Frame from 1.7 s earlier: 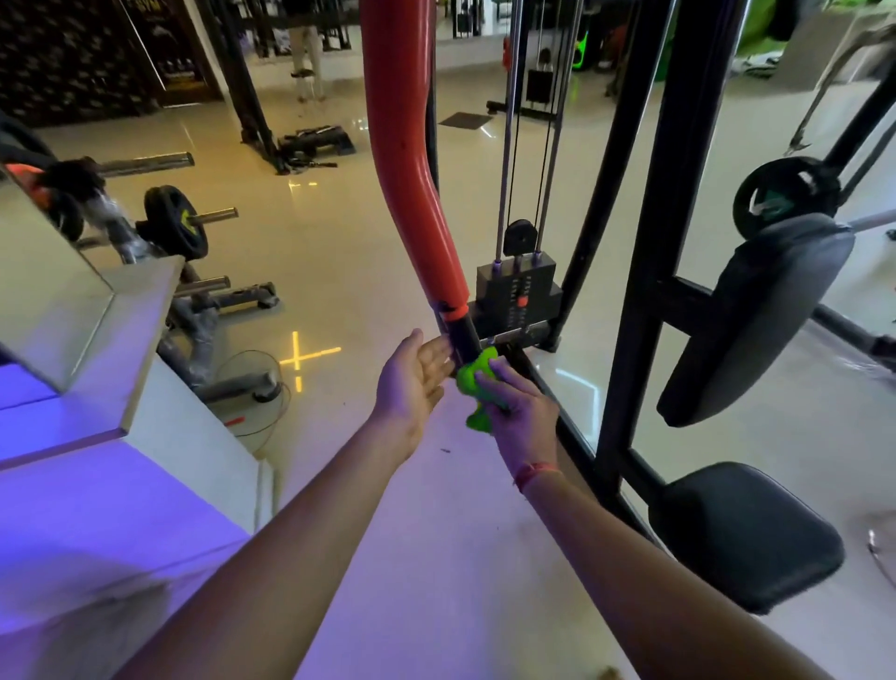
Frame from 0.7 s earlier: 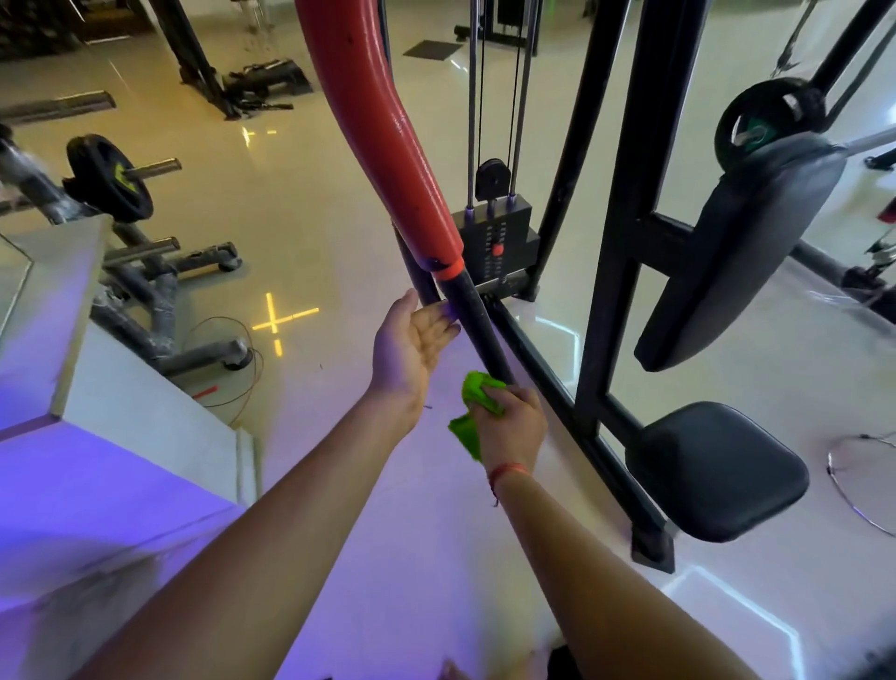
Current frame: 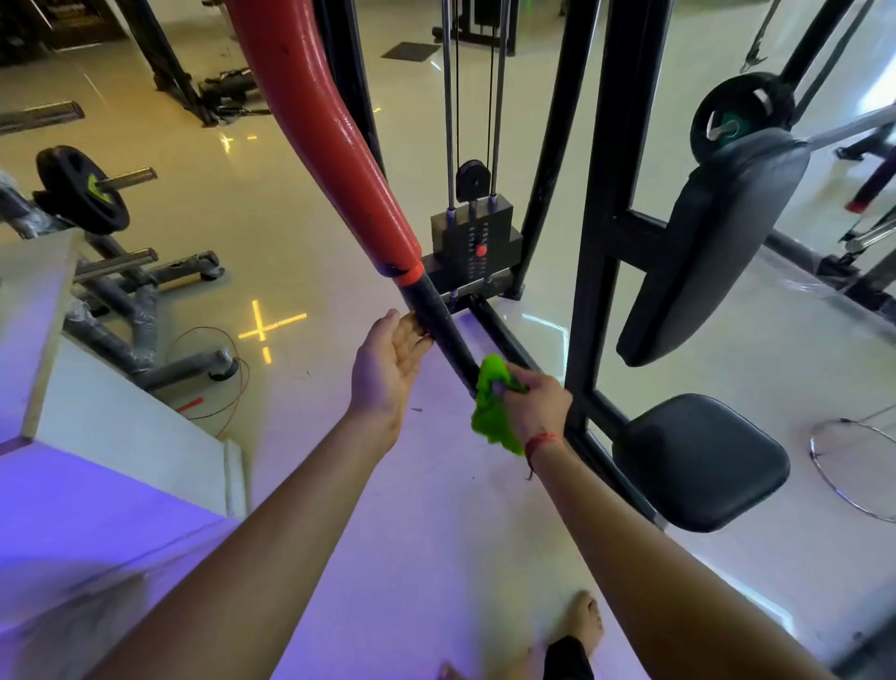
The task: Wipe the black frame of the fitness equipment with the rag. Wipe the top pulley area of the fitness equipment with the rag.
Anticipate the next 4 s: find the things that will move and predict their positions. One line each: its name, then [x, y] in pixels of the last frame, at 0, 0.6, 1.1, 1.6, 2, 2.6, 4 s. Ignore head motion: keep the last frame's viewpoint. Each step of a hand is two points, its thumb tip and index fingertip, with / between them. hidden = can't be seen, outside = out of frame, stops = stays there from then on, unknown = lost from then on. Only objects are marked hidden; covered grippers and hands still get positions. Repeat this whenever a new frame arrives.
green rag: [493, 401] [470, 353] [448, 330] [445, 329] [486, 458] [359, 456] [366, 286]
left hand: [398, 315]/[426, 311] [401, 321]/[429, 314] [400, 327]/[430, 311] [397, 326]/[428, 316] [411, 368]/[419, 356] [349, 424]/[349, 426] [368, 273]/[372, 273]
right hand: [505, 384]/[504, 364] [479, 361]/[474, 328] [463, 347]/[456, 304] [467, 349]/[449, 319] [490, 450]/[476, 434] [358, 449]/[350, 414] [376, 287]/[379, 293]

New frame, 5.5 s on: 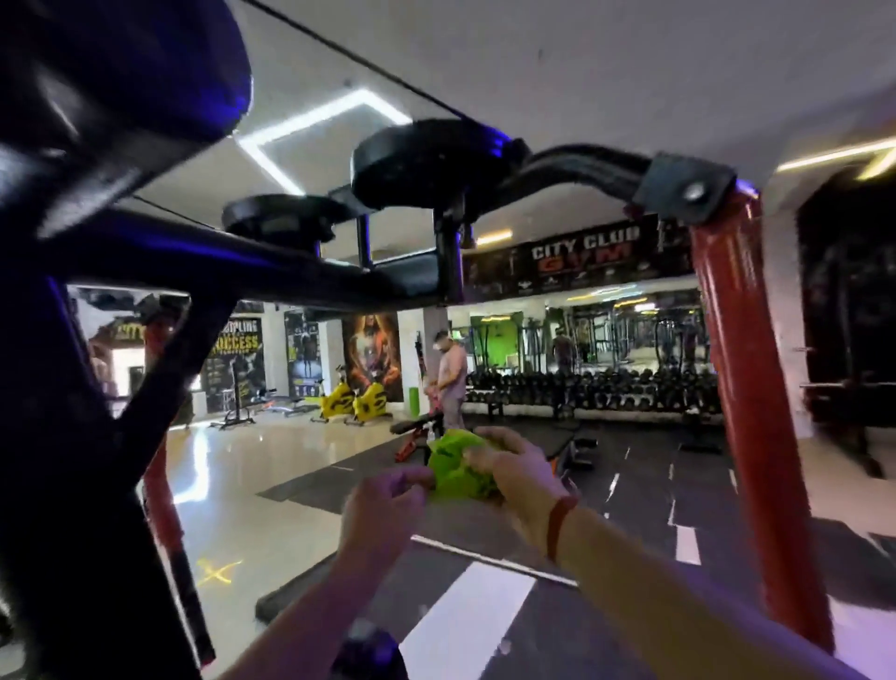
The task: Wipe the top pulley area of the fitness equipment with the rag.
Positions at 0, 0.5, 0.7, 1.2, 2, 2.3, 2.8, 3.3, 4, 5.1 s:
green rag: [456, 467] [465, 220] [438, 226] [416, 268] [402, 273] [412, 275] [405, 271] [440, 202] [503, 169] [654, 174]
left hand: [430, 485]/[443, 476] [429, 302]/[438, 304] [409, 304]/[417, 310] [383, 302]/[381, 279] [382, 305]/[387, 269] [381, 308]/[386, 267] [396, 309]/[390, 267] [424, 270]/[437, 238] [502, 229]/[487, 172] [624, 217]/[638, 151]
right hand: [463, 459]/[467, 435] [465, 231]/[457, 200] [442, 245]/[429, 222] [437, 284]/[414, 266] [416, 295]/[403, 285] [429, 297]/[410, 282] [422, 285]/[399, 268] [460, 215]/[444, 208] [514, 182]/[500, 178] [688, 183]/[645, 193]

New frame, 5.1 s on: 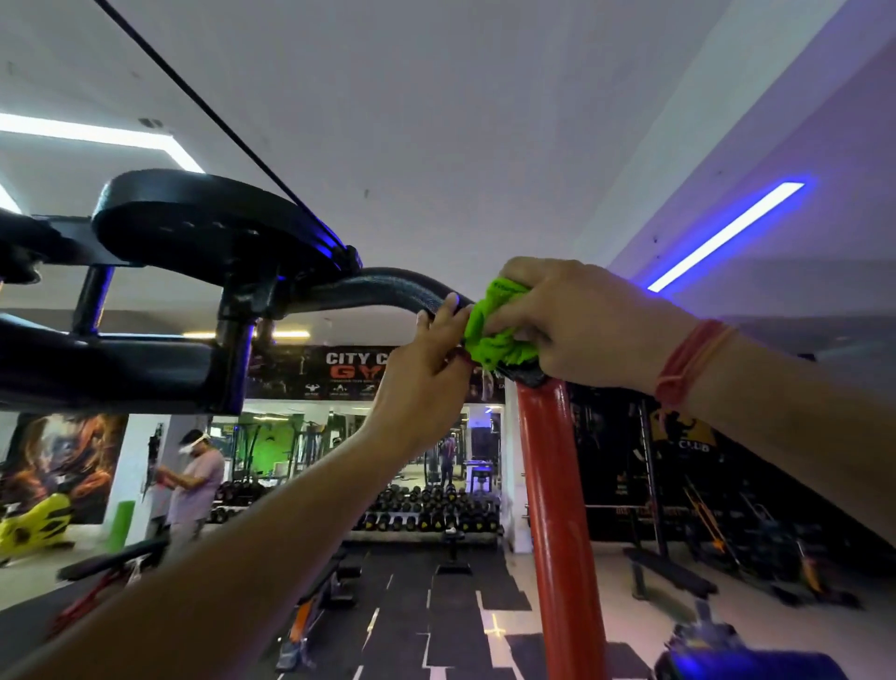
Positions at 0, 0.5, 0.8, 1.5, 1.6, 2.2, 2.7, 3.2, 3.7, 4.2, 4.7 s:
green rag: [497, 327] [541, 479] [545, 542] outside outside outside outside outside outside outside outside
left hand: [461, 361]/[480, 300] [498, 437]/[495, 367] [496, 493]/[538, 501] outside outside outside outside outside outside outside outside
right hand: [526, 344]/[485, 343] [583, 507]/[539, 506] [586, 602]/[560, 583] outside outside outside outside outside outside outside outside

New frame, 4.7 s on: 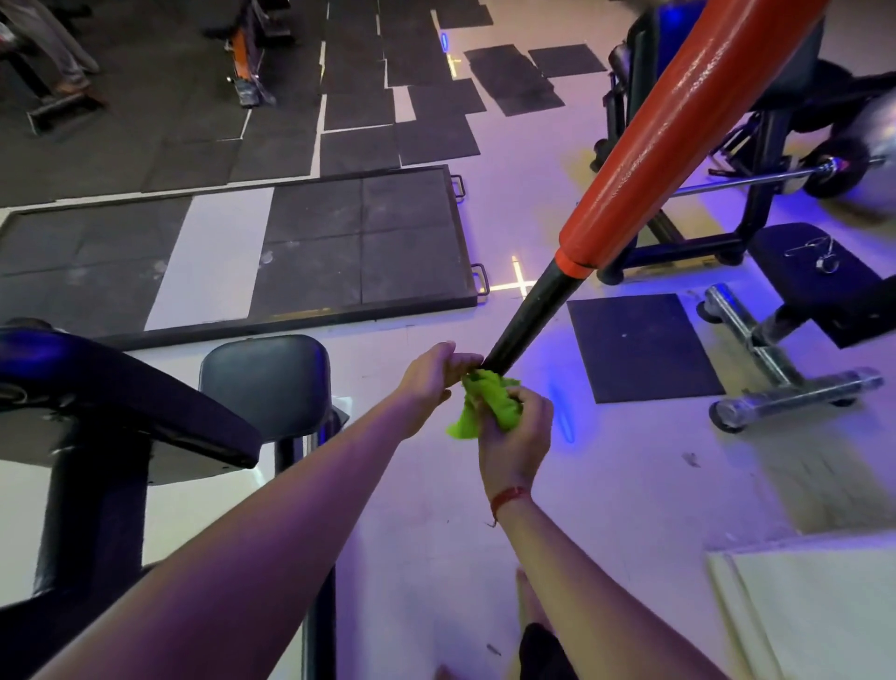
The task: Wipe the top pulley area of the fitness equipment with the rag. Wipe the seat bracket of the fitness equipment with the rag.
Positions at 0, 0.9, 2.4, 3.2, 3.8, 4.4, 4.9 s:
green rag: [486, 401] [457, 470] hidden hidden hidden hidden hidden
left hand: [449, 347]/[485, 363] [454, 456]/[439, 442] unknown
right hand: [482, 400]/[504, 395] [478, 480]/[459, 437] unknown

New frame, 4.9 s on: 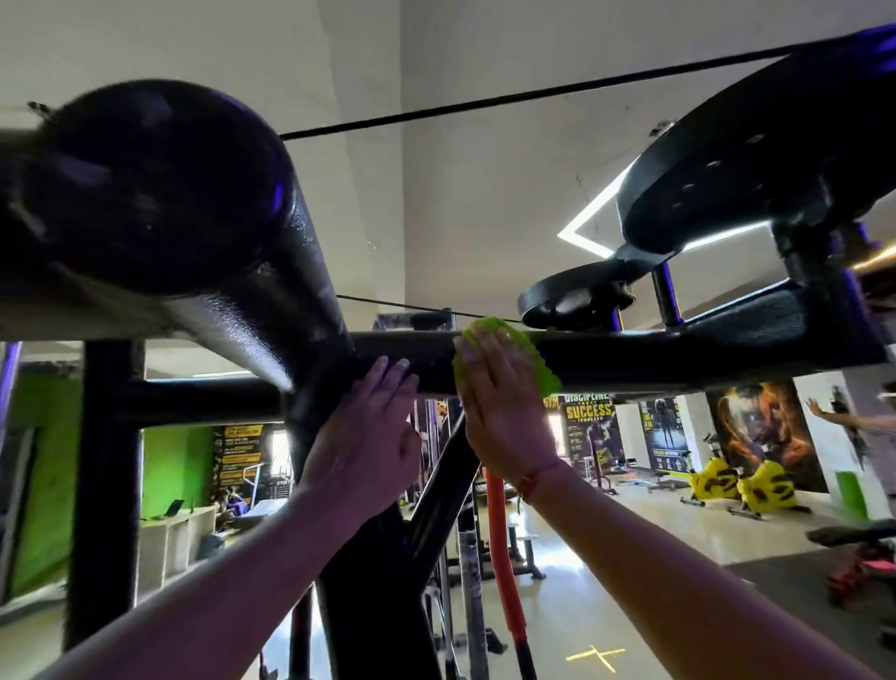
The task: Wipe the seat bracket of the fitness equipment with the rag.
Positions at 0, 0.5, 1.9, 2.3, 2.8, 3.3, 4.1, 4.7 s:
green rag: [504, 359] [433, 349] [383, 522] [441, 469] [457, 466] [394, 633] outside outside
left hand: [410, 426]/[410, 383] [343, 468]/[340, 419] [297, 545]/[314, 508] [365, 548]/[368, 486] [355, 547]/[362, 488] [340, 592]/[345, 539] outside outside
right hand: [465, 377]/[464, 338] [407, 371]/[393, 329] [380, 591]/[343, 560] [443, 501]/[423, 467] [440, 508]/[431, 466] outside/[348, 635] outside outside

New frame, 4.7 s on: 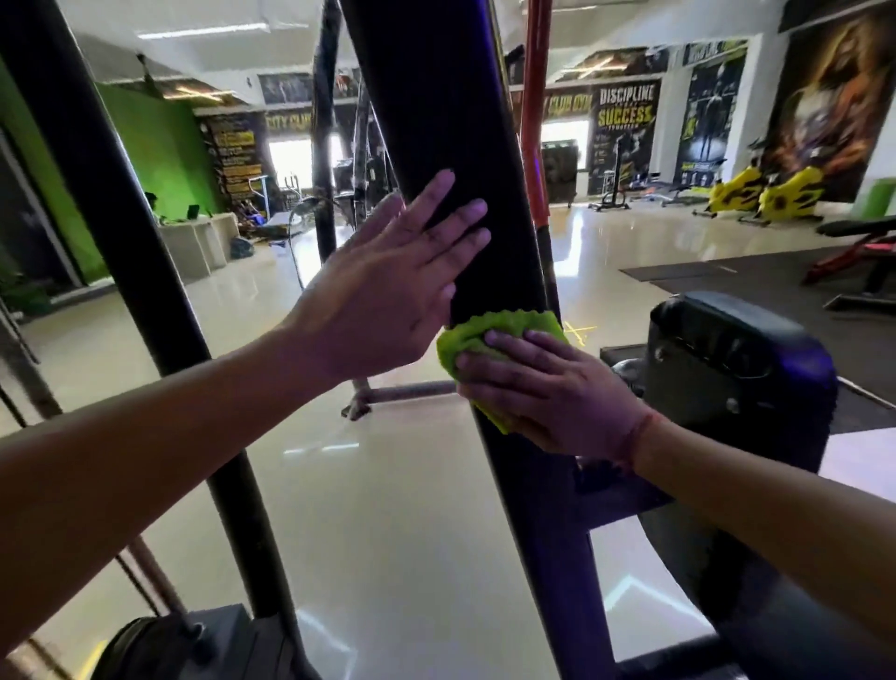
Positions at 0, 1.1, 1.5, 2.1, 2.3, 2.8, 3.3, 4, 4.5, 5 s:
green rag: [496, 353] [594, 516] [644, 502] [565, 560] [576, 612] [561, 641] outside outside outside outside
left hand: [446, 278]/[475, 221] [522, 515]/[532, 460] [525, 528]/[538, 475] [536, 563]/[547, 509] [540, 594]/[556, 545] [546, 637]/[564, 596] [561, 664]/[578, 626] outside/[599, 679] outside outside
right hand: [499, 400]/[461, 376] [574, 528]/[569, 504] [627, 508]/[646, 477] [554, 578]/[553, 549] [561, 615]/[582, 587] [552, 644]/[579, 625] outside outside [677, 679]/[707, 676] outside

